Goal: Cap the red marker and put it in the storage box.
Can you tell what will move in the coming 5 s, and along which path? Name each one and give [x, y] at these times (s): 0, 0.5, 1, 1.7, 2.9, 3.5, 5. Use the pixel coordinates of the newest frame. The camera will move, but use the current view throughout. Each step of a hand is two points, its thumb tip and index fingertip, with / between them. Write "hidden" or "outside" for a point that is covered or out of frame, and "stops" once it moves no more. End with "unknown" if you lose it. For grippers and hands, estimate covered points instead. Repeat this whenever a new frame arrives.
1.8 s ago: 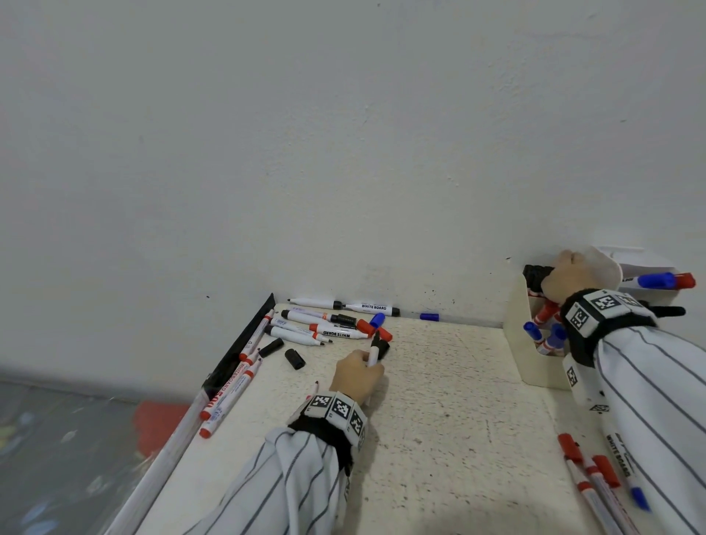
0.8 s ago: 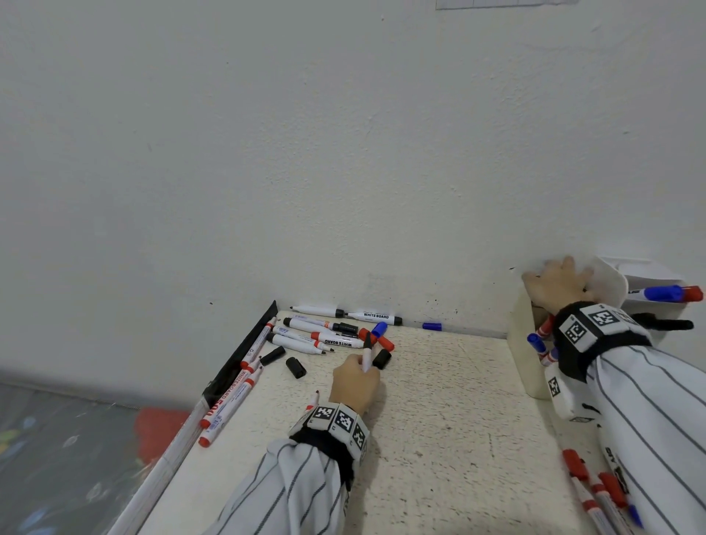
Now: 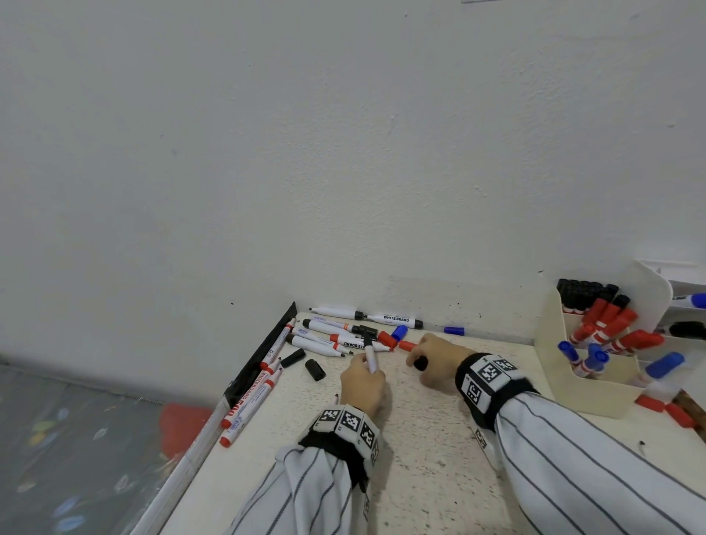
black whiteboard marker: [371, 356] [397, 360] [398, 361] [395, 363] [296, 357] [353, 371] [405, 388]
black marker cap: [420, 363] [437, 348] [448, 345] [452, 347] stops
black marker cap: hidden hidden hidden hidden [337, 391] [383, 386] [433, 365]
left hand: [377, 367]/[372, 356] [402, 374]/[397, 358] [401, 374]/[397, 357] [404, 376]/[394, 360] [303, 374]/[299, 364] [347, 376]/[347, 378] [380, 420]/[362, 386]
right hand: [421, 376]/[405, 365] [452, 349]/[438, 343] [451, 349]/[441, 342] [456, 351]/[445, 342] [322, 412]/[323, 392] [377, 397]/[380, 395] [434, 348]/[440, 368]

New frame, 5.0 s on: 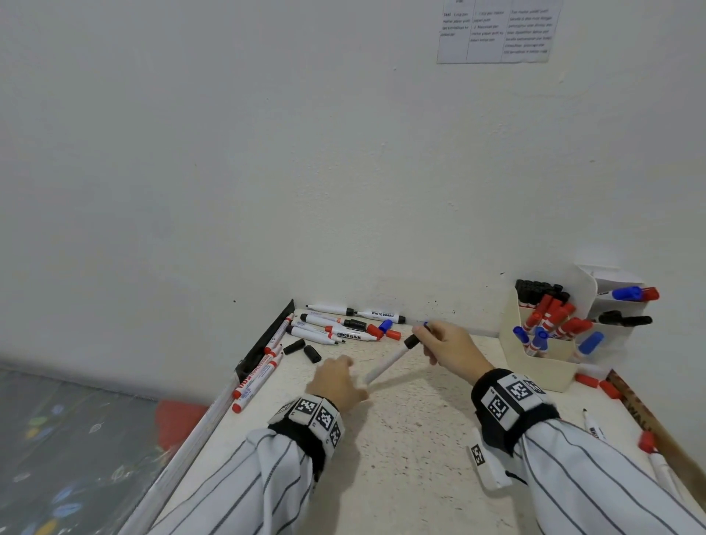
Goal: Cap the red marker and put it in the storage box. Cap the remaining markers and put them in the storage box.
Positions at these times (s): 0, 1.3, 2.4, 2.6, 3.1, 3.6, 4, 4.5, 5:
black whiteboard marker: [389, 361] [621, 307] [605, 318] [608, 318] [609, 319] [618, 320] stops
black marker cap: [413, 341] [652, 299] [617, 318] [619, 317] [618, 318] [625, 319] [631, 320] stops
red whiteboard marker: hidden [404, 383] [413, 385] [414, 386] [416, 385] [412, 380] [417, 390] [431, 377] [465, 394]
red marker cap: hidden [583, 456] [583, 456] [583, 456] [583, 456] [583, 456] [583, 456] [580, 423] [507, 383]
left hand: [368, 389]/[353, 364] [417, 348]/[409, 351] [417, 351]/[415, 353] [419, 351]/[417, 354] [417, 349]/[411, 350] [421, 350]/[415, 352] [430, 360]/[423, 359] [441, 377]/[440, 386] [470, 406]/[470, 394]
right hand: [413, 327]/[418, 344] [643, 299]/[642, 294] [618, 323]/[613, 314] [624, 320]/[620, 312] [620, 326]/[617, 312] [627, 321]/[622, 321] [600, 469]/[572, 431] [585, 434]/[577, 424] [509, 387]/[510, 376]

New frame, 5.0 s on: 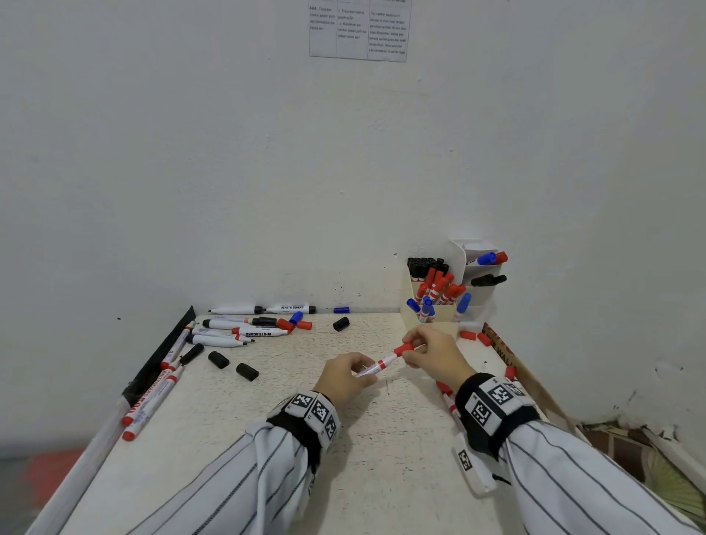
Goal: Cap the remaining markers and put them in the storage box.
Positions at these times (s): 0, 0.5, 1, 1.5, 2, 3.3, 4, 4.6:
red whiteboard marker: [375, 368] [371, 363] [380, 356] [401, 351] [476, 318] [425, 288] hidden hidden
red marker cap: [403, 350] [384, 355] [391, 348] [409, 342] [498, 297] [432, 273] hidden hidden
red whiteboard marker: [453, 409] [453, 409] [453, 409] [453, 409] [485, 437] [372, 348] [368, 359] [372, 363]
red marker cap: [443, 387] [443, 387] [443, 387] [443, 387] [443, 387] [443, 387] [436, 386] [398, 354]
left hand: [375, 377]/[374, 366] [369, 364]/[369, 365] [378, 354]/[379, 370] [403, 349]/[407, 367] [460, 412]/[466, 409] [367, 360]/[377, 360] [370, 367]/[368, 355] [370, 365]/[376, 356]
right hand: [405, 353]/[404, 343] [384, 341]/[386, 355] [391, 328]/[395, 351] [404, 324]/[412, 346] [502, 286]/[497, 286] [433, 281]/[427, 278] [438, 393]/[434, 382] [399, 358]/[399, 345]

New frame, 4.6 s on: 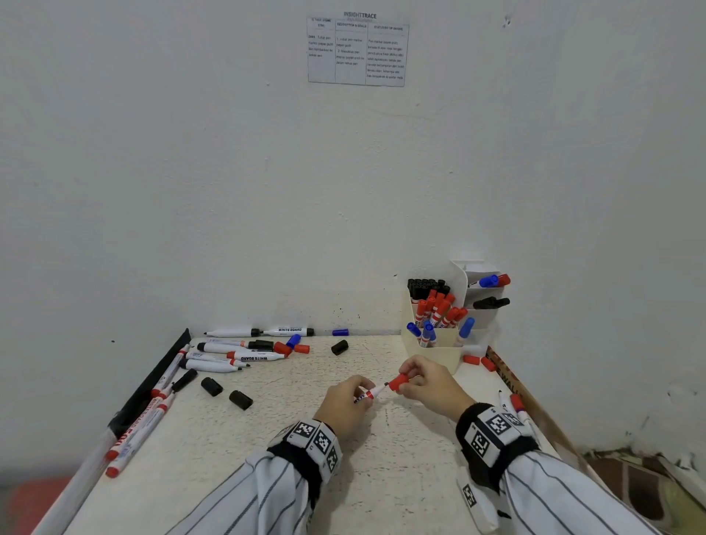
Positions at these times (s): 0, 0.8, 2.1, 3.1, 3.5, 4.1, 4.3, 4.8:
red whiteboard marker: [370, 394] [368, 380] [407, 286] [425, 306] hidden hidden hidden hidden
red marker cap: [398, 382] [372, 376] [410, 282] [426, 295] hidden hidden hidden hidden
red whiteboard marker: hidden hidden [493, 410] [484, 395] [490, 390] [518, 404] [519, 401] [510, 399]
left hand: [368, 394]/[375, 384] [389, 362]/[364, 396] [412, 288]/[410, 275] [416, 290]/[426, 285] [429, 290]/[430, 285] [488, 380]/[493, 371] [494, 385]/[494, 364] [476, 380]/[473, 368]
right hand: [399, 386]/[399, 372] [400, 383]/[396, 377] [484, 370]/[483, 366] [479, 363]/[475, 357] [489, 359]/[486, 354] [524, 366]/[525, 367] [524, 366]/[526, 367] [514, 364]/[516, 365]

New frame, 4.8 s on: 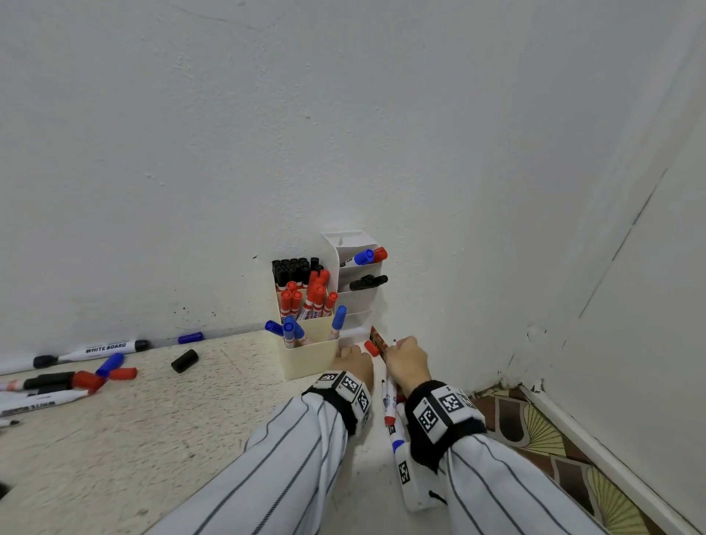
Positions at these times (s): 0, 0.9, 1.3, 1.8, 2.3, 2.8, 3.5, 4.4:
red whiteboard marker: [389, 395] [326, 379] [272, 403] [243, 410] [226, 418] [218, 426] [180, 436] [198, 331]
red marker cap: [337, 356] [302, 379] [251, 397] [215, 391] [216, 405] [217, 418] [185, 426] [215, 287]
left hand: [358, 371]/[356, 355] [295, 381]/[309, 373] [244, 403]/[256, 388] [229, 394]/[218, 399] [209, 408]/[209, 429] [178, 411]/[184, 395] [132, 426]/[124, 380] outside
right hand: [395, 348]/[398, 347] [325, 378]/[324, 383] [274, 401]/[271, 404] [233, 417]/[237, 410] [214, 425]/[220, 412] [205, 432]/[201, 424] [161, 445]/[161, 451] [189, 303]/[204, 289]

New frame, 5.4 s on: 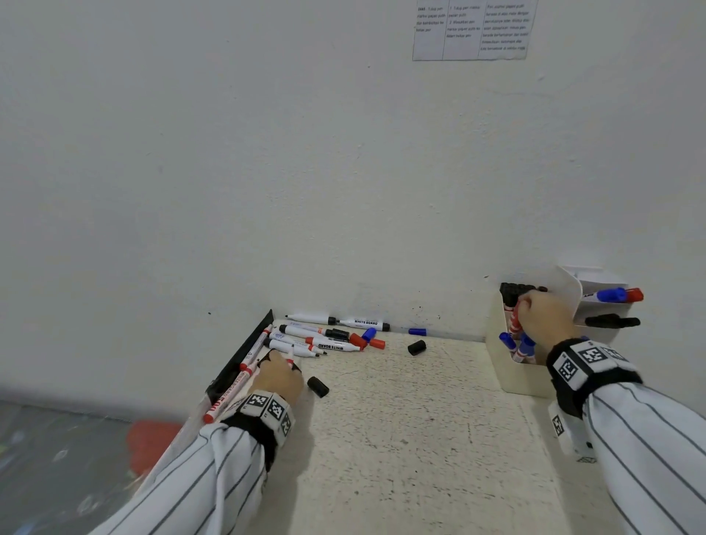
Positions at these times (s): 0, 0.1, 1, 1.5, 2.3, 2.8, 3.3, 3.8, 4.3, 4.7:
red whiteboard marker: hidden [302, 361] [411, 398] [410, 391] [403, 368] [404, 373] [412, 384] [404, 370] [381, 377] [466, 303]
red marker cap: hidden hidden hidden hidden [460, 379] [442, 362] [437, 373] [416, 359] [408, 351] [490, 274]
left hand: [291, 368]/[279, 362] [306, 362]/[295, 360] [412, 374]/[403, 371] [413, 369]/[404, 366] [400, 370]/[399, 368] [397, 375]/[407, 370] [418, 387]/[414, 376] [400, 359]/[406, 383] [344, 356]/[346, 366] [259, 381]/[244, 378]
right hand: [525, 301]/[518, 306] [518, 309]/[516, 320] [599, 420]/[604, 406] [615, 411]/[618, 415] [462, 384]/[455, 372] [441, 365]/[429, 356] [431, 351]/[441, 379] [415, 345]/[413, 361] [406, 334]/[410, 356] [485, 270]/[483, 271]

